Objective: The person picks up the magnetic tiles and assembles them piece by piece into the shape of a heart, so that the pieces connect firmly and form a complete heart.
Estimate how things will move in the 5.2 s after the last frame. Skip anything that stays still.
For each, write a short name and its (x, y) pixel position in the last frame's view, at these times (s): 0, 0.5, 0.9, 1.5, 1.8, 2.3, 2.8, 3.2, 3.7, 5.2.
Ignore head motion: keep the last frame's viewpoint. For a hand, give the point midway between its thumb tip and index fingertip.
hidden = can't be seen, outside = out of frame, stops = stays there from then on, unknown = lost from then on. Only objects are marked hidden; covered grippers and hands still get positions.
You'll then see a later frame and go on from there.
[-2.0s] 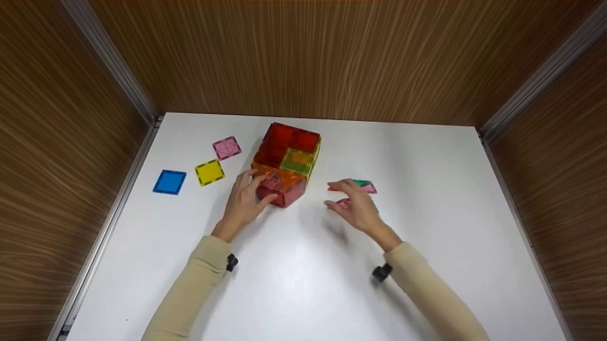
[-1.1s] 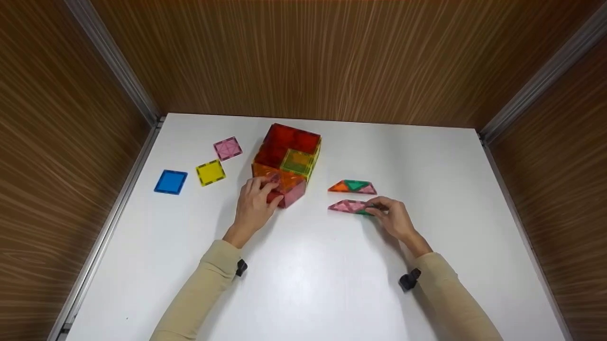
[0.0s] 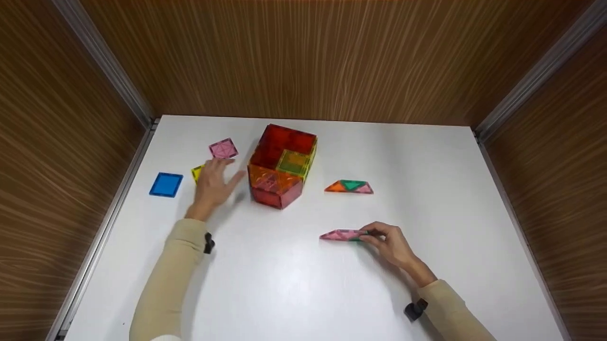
yellow square magnetic tile: (198, 173) (208, 173) (208, 172) (211, 180) (211, 187) (226, 202) (251, 218) (279, 227) (305, 227) (315, 225)
left hand: (245, 166) (220, 172) (220, 172) (219, 180) (221, 187) (234, 202) (263, 216) (289, 224) (316, 226) (326, 224)
right hand: (364, 234) (364, 233) (365, 233) (364, 233) (365, 233) (364, 232) (364, 233) (361, 235) (356, 238) (377, 186)

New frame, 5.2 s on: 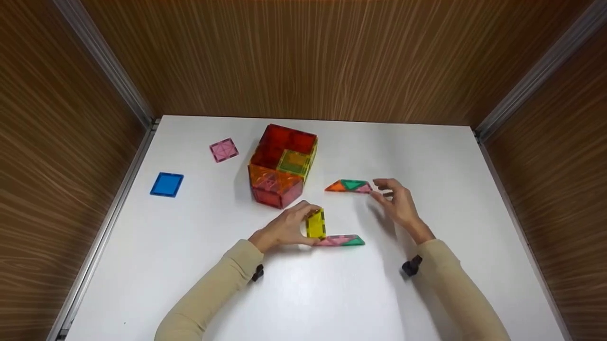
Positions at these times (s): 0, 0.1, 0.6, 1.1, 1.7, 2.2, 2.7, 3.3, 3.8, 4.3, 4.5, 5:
orange, green and pink trapezoid tile piece: (349, 187) (349, 187) (349, 187) (347, 205) (337, 213) stops
pink square magnetic tile: (224, 150) (224, 150) (224, 150) (224, 150) (224, 150) (224, 150) (224, 150) (224, 149) (223, 151) (222, 167) (224, 176) (226, 179)
left hand: (326, 224) (326, 224) (326, 224) (326, 224) (327, 224) (305, 206) (246, 172) (237, 160) (240, 164) (238, 182) (240, 189) (233, 182)
right hand: (377, 186) (375, 184) (368, 187) (366, 204) (355, 212) (361, 211) stops

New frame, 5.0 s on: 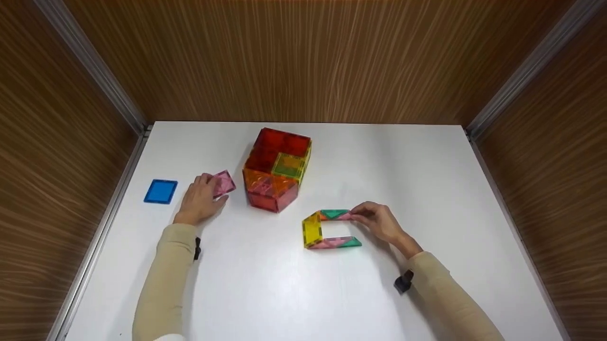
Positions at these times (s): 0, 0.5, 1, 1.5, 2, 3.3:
pink square magnetic tile: (221, 184) (222, 184) (221, 190) (225, 188) (261, 185) (334, 225)
left hand: (228, 187) (230, 184) (229, 189) (235, 187) (272, 185) (346, 225)

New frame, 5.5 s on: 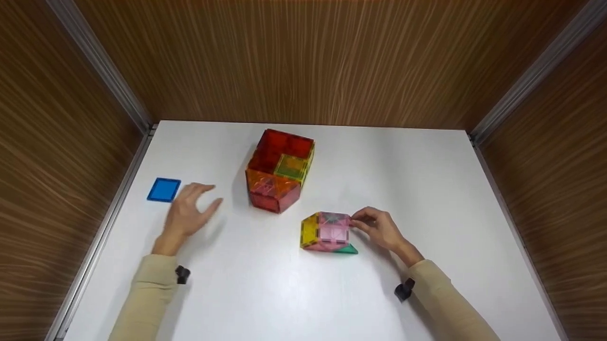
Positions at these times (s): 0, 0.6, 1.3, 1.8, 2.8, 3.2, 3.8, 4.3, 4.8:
blue square magnetic tile: (164, 189) (164, 189) (165, 189) (183, 188) (236, 168) (263, 174) (303, 194) (320, 208) (332, 217)
left hand: (228, 194) (179, 191) (174, 189) (190, 189) (246, 173) (271, 180) (310, 199) (326, 213) (337, 222)
right hand: (356, 220) (356, 220) (356, 220) (355, 220) (355, 219) (357, 219) (358, 214) (348, 206) (339, 216)

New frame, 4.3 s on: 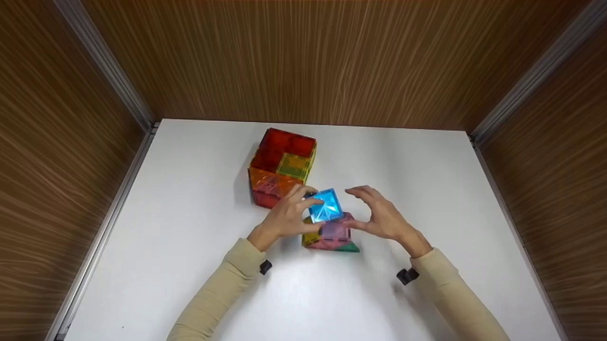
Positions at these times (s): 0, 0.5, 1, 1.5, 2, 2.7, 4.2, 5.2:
pink square magnetic tile: (336, 229) (336, 229) (336, 229) (333, 227) (336, 228) (337, 226) (336, 243) (344, 243)
blue square magnetic tile: (323, 207) (334, 215) (339, 221) (355, 221) (358, 230) (357, 230) (356, 235) (360, 225)
left hand: (329, 212) (339, 221) (338, 221) (331, 222) (328, 225) (328, 225) (324, 222) (332, 229)
right hand: (350, 205) (341, 215) (343, 220) (357, 221) (360, 229) (358, 230) (354, 226) (358, 220)

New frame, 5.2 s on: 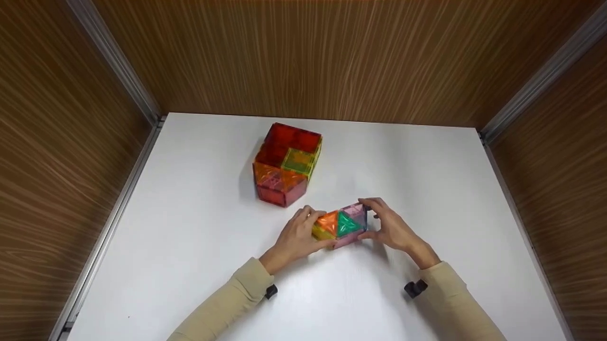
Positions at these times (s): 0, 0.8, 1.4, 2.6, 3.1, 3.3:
orange, green and pink trapezoid tile piece: (343, 222) (347, 220) (347, 207) (330, 161) stops
yellow square magnetic tile: (322, 234) (330, 242) (336, 230) (322, 186) stops
left hand: (336, 226) (330, 215) (282, 169) stops
right hand: (363, 216) (356, 227) (359, 217) (340, 171) (338, 170) (334, 174)

